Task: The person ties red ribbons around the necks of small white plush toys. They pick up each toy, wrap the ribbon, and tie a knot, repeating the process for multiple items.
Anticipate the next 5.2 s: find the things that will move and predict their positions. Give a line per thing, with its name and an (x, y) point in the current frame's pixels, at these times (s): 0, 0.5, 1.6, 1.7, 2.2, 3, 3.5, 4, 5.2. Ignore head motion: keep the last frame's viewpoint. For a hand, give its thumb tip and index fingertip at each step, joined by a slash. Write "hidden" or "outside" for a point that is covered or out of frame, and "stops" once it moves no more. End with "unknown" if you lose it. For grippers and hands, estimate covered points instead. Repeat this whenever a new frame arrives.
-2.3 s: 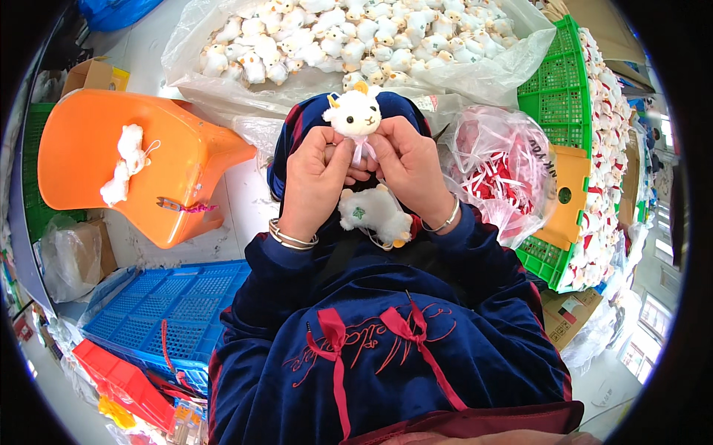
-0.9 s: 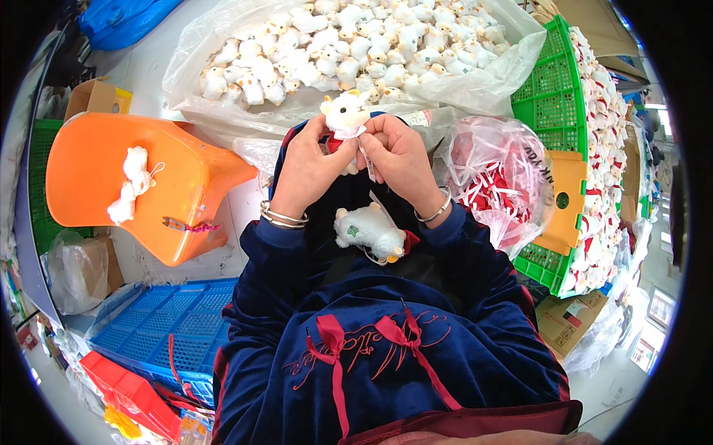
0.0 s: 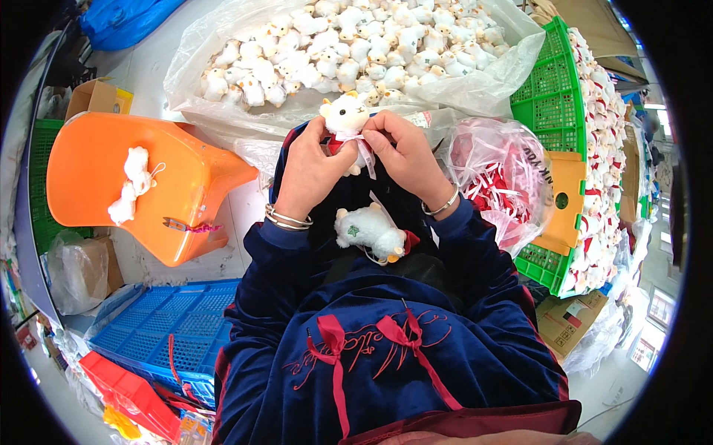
white plush lamb: (345, 127) (346, 127) (349, 126) (347, 126) (342, 129) (340, 134) (337, 136) (335, 139) (343, 136)
red scarf with white ribbon ties: (350, 139) (350, 137) (349, 141) (348, 141) (347, 141) (345, 151) (349, 153) (351, 151) (361, 151)
left hand: (351, 142)/(338, 128) (352, 143)/(329, 127) (346, 156)/(331, 141) (345, 155)/(332, 145) (347, 145)/(330, 143) (347, 146)/(329, 134) (347, 149)/(332, 128) (343, 155)/(332, 134) (355, 150)/(333, 126)
right hand: (366, 135)/(367, 136) (367, 133)/(363, 135) (366, 135)/(362, 137) (365, 137)/(361, 138) (368, 134)/(365, 136) (357, 148)/(357, 155) (359, 149)/(356, 147) (363, 150)/(367, 144) (367, 149)/(364, 151)

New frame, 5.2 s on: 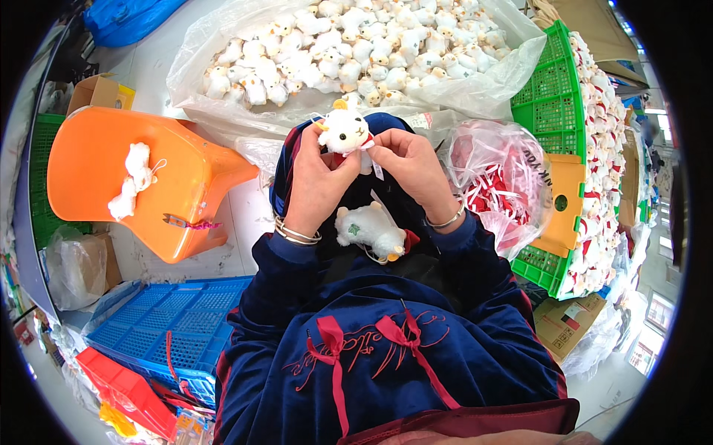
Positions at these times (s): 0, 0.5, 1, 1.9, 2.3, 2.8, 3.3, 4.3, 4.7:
white plush lamb: (345, 135) (347, 135) (349, 133) (348, 130) (348, 130) (353, 131) (347, 124) (348, 118) (344, 118)
red scarf with white ribbon ties: (362, 150) (363, 150) (345, 155) (346, 152) (357, 145) (364, 145) (352, 138) stops
left hand: (357, 149)/(335, 124) (359, 149)/(334, 125) (361, 146)/(334, 122) (359, 144)/(334, 122) (357, 144)/(332, 121) (353, 151)/(335, 133) (340, 147)/(335, 137) (345, 142)/(337, 127) (343, 140)/(335, 130)
right hand: (368, 148)/(366, 150) (369, 146)/(368, 148) (369, 146)/(371, 139) (371, 144)/(374, 137) (374, 140)/(375, 136) (378, 126)/(371, 133) (363, 141)/(364, 136) stops

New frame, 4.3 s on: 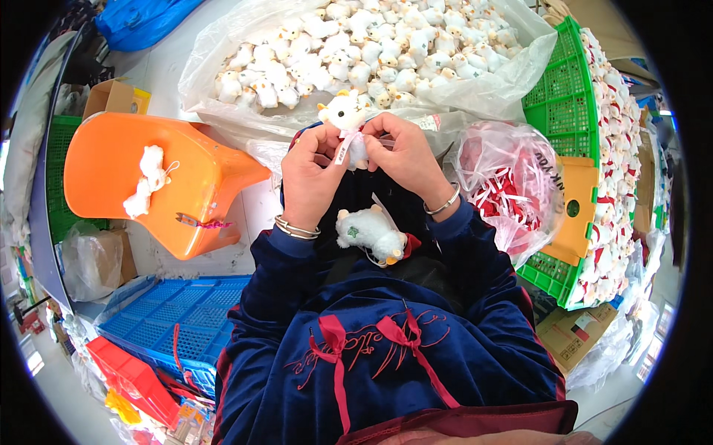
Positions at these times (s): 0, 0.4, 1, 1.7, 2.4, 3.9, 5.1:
white plush lamb: (348, 122) (344, 122) (343, 125) (354, 124) (368, 127) (368, 121) (369, 116)
red scarf with white ribbon ties: (350, 137) (350, 138) (347, 140) (361, 139) (366, 142) (376, 137) (376, 134)
left hand: (345, 146)/(337, 132) (342, 144)/(334, 134) (337, 148)/(331, 146) (364, 143)/(346, 130) (362, 150)/(349, 124) (369, 140)/(359, 147) (371, 133)/(364, 143)
right hand: (363, 141)/(364, 140) (361, 141)/(361, 142) (362, 140)/(362, 141) (383, 127)/(379, 122) (389, 126)/(381, 129) (390, 125)/(384, 143) (384, 132)/(386, 132)

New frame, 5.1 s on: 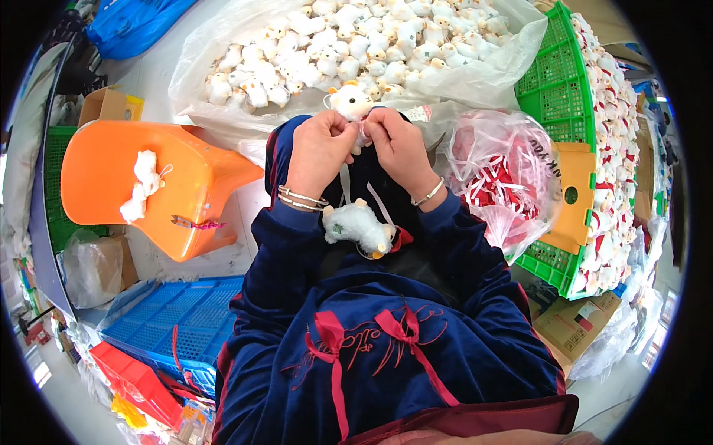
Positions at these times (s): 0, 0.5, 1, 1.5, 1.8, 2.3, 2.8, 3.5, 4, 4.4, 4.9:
white plush lamb: (352, 109) (351, 106) (339, 103) (333, 107) (332, 104) (334, 103) (333, 98) (553, 87) hidden hidden hidden
red scarf with white ribbon ties: (360, 127) (358, 124) (346, 124) (346, 124) (338, 118) (341, 119) (335, 110) (568, 75) hidden hidden hidden
white plush lamb: (359, 226) (359, 226) (359, 226) (359, 226) (359, 226) (359, 226) (359, 226) (359, 226) (363, 229) (339, 164) (304, 176)
red scarf with white ribbon ties: (402, 236) (402, 236) (402, 236) (402, 236) (402, 236) (402, 236) (402, 236) (402, 236) (402, 236) (402, 236) (376, 239)
left hand: (355, 126)/(349, 137) (349, 123)/(347, 131) (338, 116)/(337, 125) (339, 122)/(327, 115) (340, 123)/(323, 109) (339, 116)/(323, 108) (345, 122)/(327, 98) (326, 129)/(327, 109) (339, 240)/(354, 196) (338, 182)/(320, 141) (307, 167)/(293, 146)
right hand: (368, 124)/(370, 124) (363, 117)/(368, 119) (359, 114)/(362, 115) (363, 106)/(356, 108) (367, 102)/(356, 109) (355, 113)/(357, 115) (369, 101)/(356, 101) (562, 119)/(542, 83) (382, 183)/(378, 170) (419, 157)/(406, 159) (385, 261)/(375, 239)

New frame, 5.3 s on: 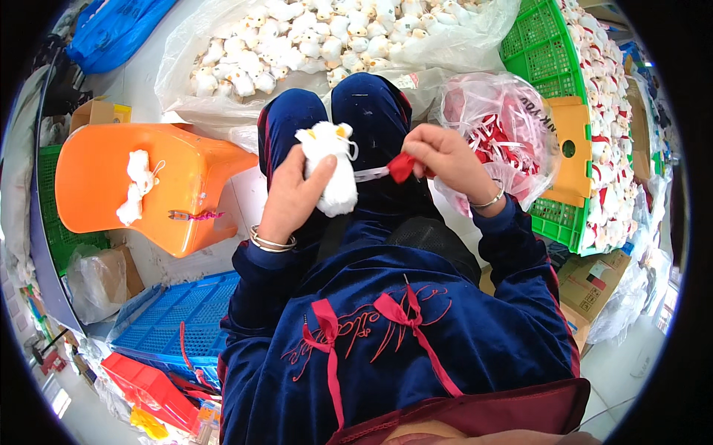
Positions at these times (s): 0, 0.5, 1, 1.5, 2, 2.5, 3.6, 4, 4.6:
white plush lamb: (330, 167) (341, 191) (341, 191) (341, 191) (337, 173) (328, 188) (330, 159) (328, 129) (321, 133)
red scarf with white ribbon ties: (402, 167) (394, 117) (354, 126) (320, 96) (210, 130) (251, 126) (363, 140) (375, 113) (363, 111)
left hand: (330, 159)/(324, 151) (333, 163)/(332, 154) (377, 141)/(357, 126) (315, 118)/(315, 116) (208, 127)/(212, 119) (243, 133)/(252, 133) (332, 173)/(334, 142) (338, 141)/(331, 122) (334, 143)/(319, 147)
right hand: (406, 148)/(404, 156) (411, 125)/(397, 100) (377, 140)/(353, 107) (380, 133)/(377, 125) (342, 193)/(360, 167) (342, 195)/(323, 169) (369, 132)/(353, 139) (359, 124)/(359, 120) (348, 126)/(349, 124)

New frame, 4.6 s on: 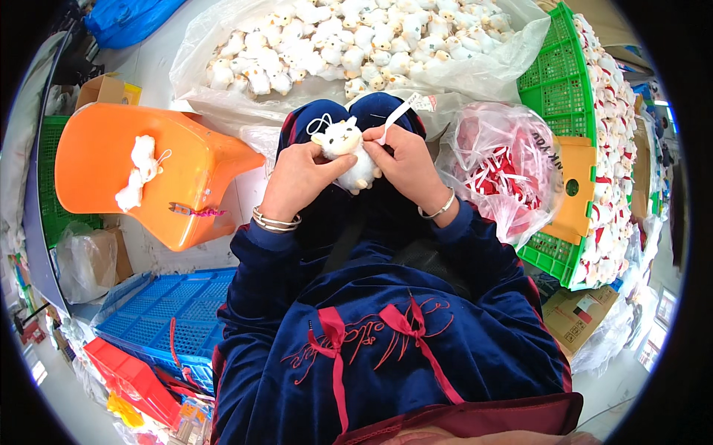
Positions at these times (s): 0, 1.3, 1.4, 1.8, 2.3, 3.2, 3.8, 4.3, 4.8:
white plush lamb: (346, 152) (344, 149) (344, 150) (343, 151) (348, 151) (349, 152) (357, 149) (364, 148) (362, 144)
red scarf with white ribbon ties: (384, 131) (371, 130) (371, 130) (359, 139) (338, 151) (344, 149) (362, 134) (366, 134) (365, 139)
left hand: (351, 160)/(334, 160) (342, 156)/(337, 158) (342, 156)/(336, 158) (351, 157)/(345, 161) (358, 152)/(363, 146) (356, 148)/(356, 137) (355, 147)/(351, 145) (361, 153)/(358, 150) (357, 137)/(353, 131)
right hand: (367, 144)/(368, 142) (368, 144)/(374, 141) (366, 144)/(372, 142) (359, 152)/(362, 145) (355, 155)/(350, 149) (361, 136)/(361, 135) (377, 115)/(379, 121) (381, 117)/(367, 113) (393, 154)/(386, 161)

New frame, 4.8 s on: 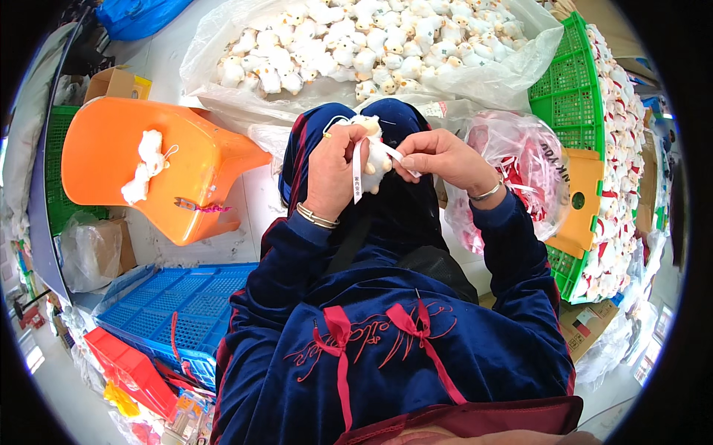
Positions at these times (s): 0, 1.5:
red scarf with white ribbon ties: (373, 145) (359, 150)
left hand: (366, 142)/(362, 136) (349, 156)/(345, 158)
right hand: (400, 161)/(393, 167) (393, 106)/(393, 130)

